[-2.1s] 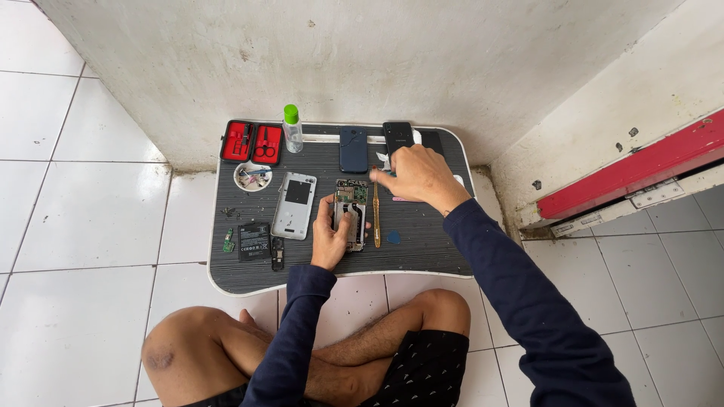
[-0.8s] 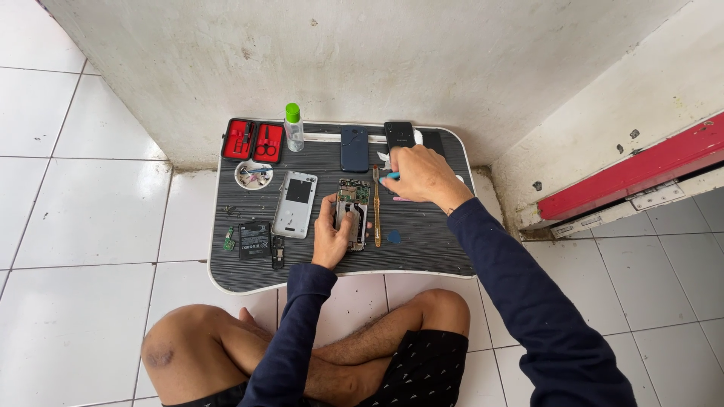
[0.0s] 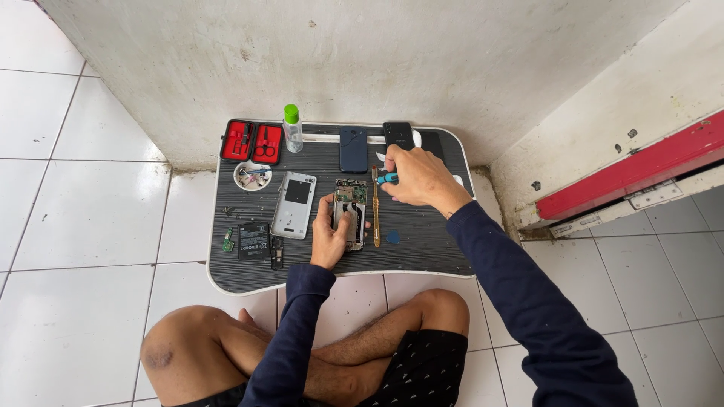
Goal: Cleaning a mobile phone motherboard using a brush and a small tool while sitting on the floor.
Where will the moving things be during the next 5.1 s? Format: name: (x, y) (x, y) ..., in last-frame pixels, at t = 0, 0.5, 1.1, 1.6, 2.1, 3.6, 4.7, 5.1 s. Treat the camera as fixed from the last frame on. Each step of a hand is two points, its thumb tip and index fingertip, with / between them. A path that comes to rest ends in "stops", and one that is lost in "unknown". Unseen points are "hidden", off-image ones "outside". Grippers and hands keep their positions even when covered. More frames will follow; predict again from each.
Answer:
small blue-handled screwdriver: (389, 177) (384, 181) (392, 180) (380, 191) (378, 196) (376, 212) (368, 215) (364, 219)
left hand: (348, 214)/(343, 196) (348, 214)/(343, 197) (348, 214)/(342, 197) (348, 214)/(342, 198) (346, 214)/(340, 198) (368, 201)/(369, 189) (367, 197)/(363, 199) (361, 196)/(355, 200)
right hand: (390, 185)/(394, 173) (391, 167)/(404, 182) (394, 185)/(402, 184) (382, 194)/(383, 196) (377, 198)/(380, 200) (379, 219)/(374, 208) (370, 222)/(363, 207) (364, 224)/(359, 209)

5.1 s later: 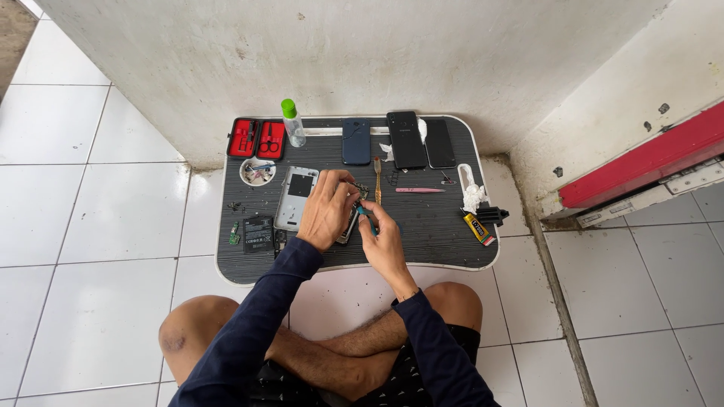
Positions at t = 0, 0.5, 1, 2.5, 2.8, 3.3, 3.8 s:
opened phone chassis with exposed motherboard: (352, 215) (340, 212) (340, 212) (330, 204) (337, 208) (353, 207) (346, 206)
small blue-handled screwdriver: (363, 213) (400, 207) (407, 209) (406, 211) (404, 210) (402, 214) (402, 217)
left hand: (357, 190)/(352, 194) (287, 203)/(279, 204) (284, 207)/(277, 206) (343, 214)/(312, 195) (340, 210)/(321, 195) (350, 206)/(347, 193) (342, 208)/(339, 193)
right hand: (362, 218)/(357, 203) (400, 215)/(398, 200) (408, 216)/(404, 202) (406, 218)/(404, 204) (405, 218)/(402, 204) (401, 221)/(401, 211) (407, 219)/(405, 212)

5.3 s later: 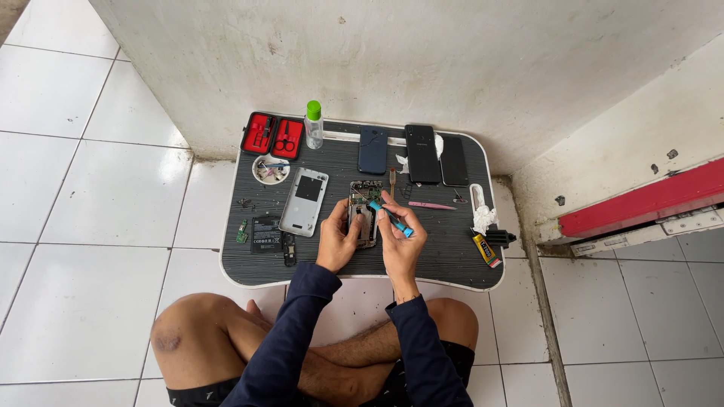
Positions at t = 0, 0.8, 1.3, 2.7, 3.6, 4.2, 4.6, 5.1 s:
small blue-handled screwdriver: (384, 213) (389, 207) (394, 201) (386, 191) (374, 167) (363, 159) stops
left hand: (361, 217)/(363, 204) (358, 210)/(360, 190) (358, 209)/(357, 185) (361, 212)/(361, 190) (362, 213)/(363, 195) (355, 210)/(356, 193) (365, 213)/(361, 193) (357, 213)/(351, 195)
right hand: (381, 211)/(384, 208) (386, 205)/(387, 206) (394, 199)/(392, 215) (390, 182)/(400, 204) (368, 173)/(372, 164) (352, 159)/(364, 143) (349, 155)/(356, 141) (358, 158)/(352, 136)

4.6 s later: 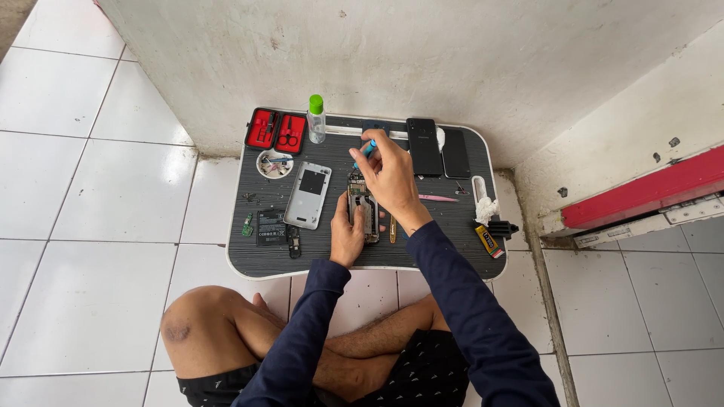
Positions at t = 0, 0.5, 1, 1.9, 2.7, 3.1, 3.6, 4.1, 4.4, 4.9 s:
small blue-handled screwdriver: (365, 153) (367, 156) (368, 156) (368, 156) (366, 175) (365, 175) (365, 174) (374, 174) (377, 174) (367, 180)
right hand: (354, 152)/(361, 138) (363, 154)/(357, 133) (365, 160)/(355, 130) (358, 152)/(357, 136) (372, 169)/(385, 179) (371, 166)/(387, 180) (371, 166)/(382, 174) (374, 171)/(385, 175) (376, 172)/(386, 175) (365, 182)/(369, 180)

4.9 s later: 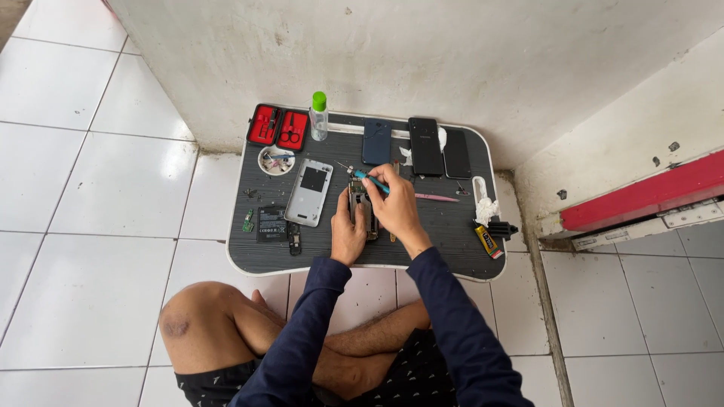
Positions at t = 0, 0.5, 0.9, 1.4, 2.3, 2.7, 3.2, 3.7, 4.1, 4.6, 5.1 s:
opened phone chassis with exposed motherboard: (361, 206) (361, 206) (366, 209) (368, 221) (366, 222) (364, 220) (361, 219) (366, 213) (360, 211) (357, 210) (362, 205)
small blue-handled screwdriver: (368, 179) (369, 181) (378, 188) (384, 197) (385, 207) (385, 207) (392, 210) (421, 217) (424, 217) (422, 215) (410, 218)
left hand: (358, 204)/(353, 186) (358, 205)/(352, 187) (363, 211)/(353, 191) (368, 198)/(366, 188) (376, 192)/(375, 197) (371, 192)/(370, 196) (289, 203)/(288, 205) (374, 222)/(346, 191) (372, 224)/(340, 192) (357, 209)/(349, 196) (363, 204)/(356, 191)
right hand: (366, 180)/(370, 179) (367, 183)/(371, 182) (380, 190)/(380, 191) (389, 201)/(387, 197) (386, 211)/(388, 182) (387, 208)/(385, 182) (394, 212)/(393, 188) (422, 219)/(426, 195) (426, 220)/(432, 197) (424, 221)/(428, 201) (411, 223)/(411, 217)

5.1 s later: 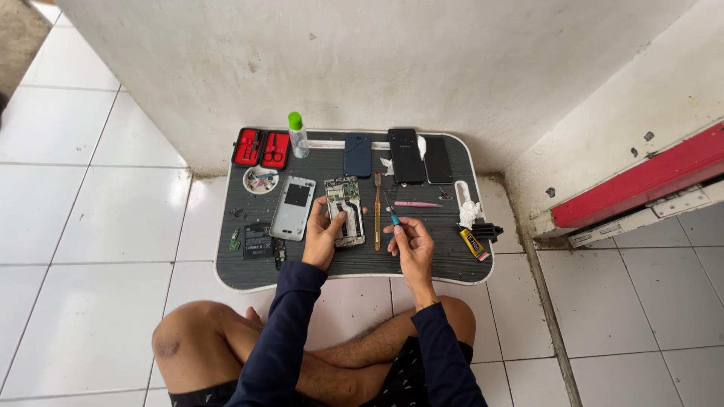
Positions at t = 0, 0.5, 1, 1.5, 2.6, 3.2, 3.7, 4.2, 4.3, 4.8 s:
small blue-handled screwdriver: (396, 222) (395, 223) (400, 227) (417, 218) (416, 222) hidden hidden hidden hidden hidden
right hand: (397, 227)/(397, 221) (395, 229)/(396, 220) (397, 228)/(402, 222) (415, 220)/(420, 219) (414, 215)/(419, 209) (368, 189)/(367, 185) (368, 187)/(367, 184) stops

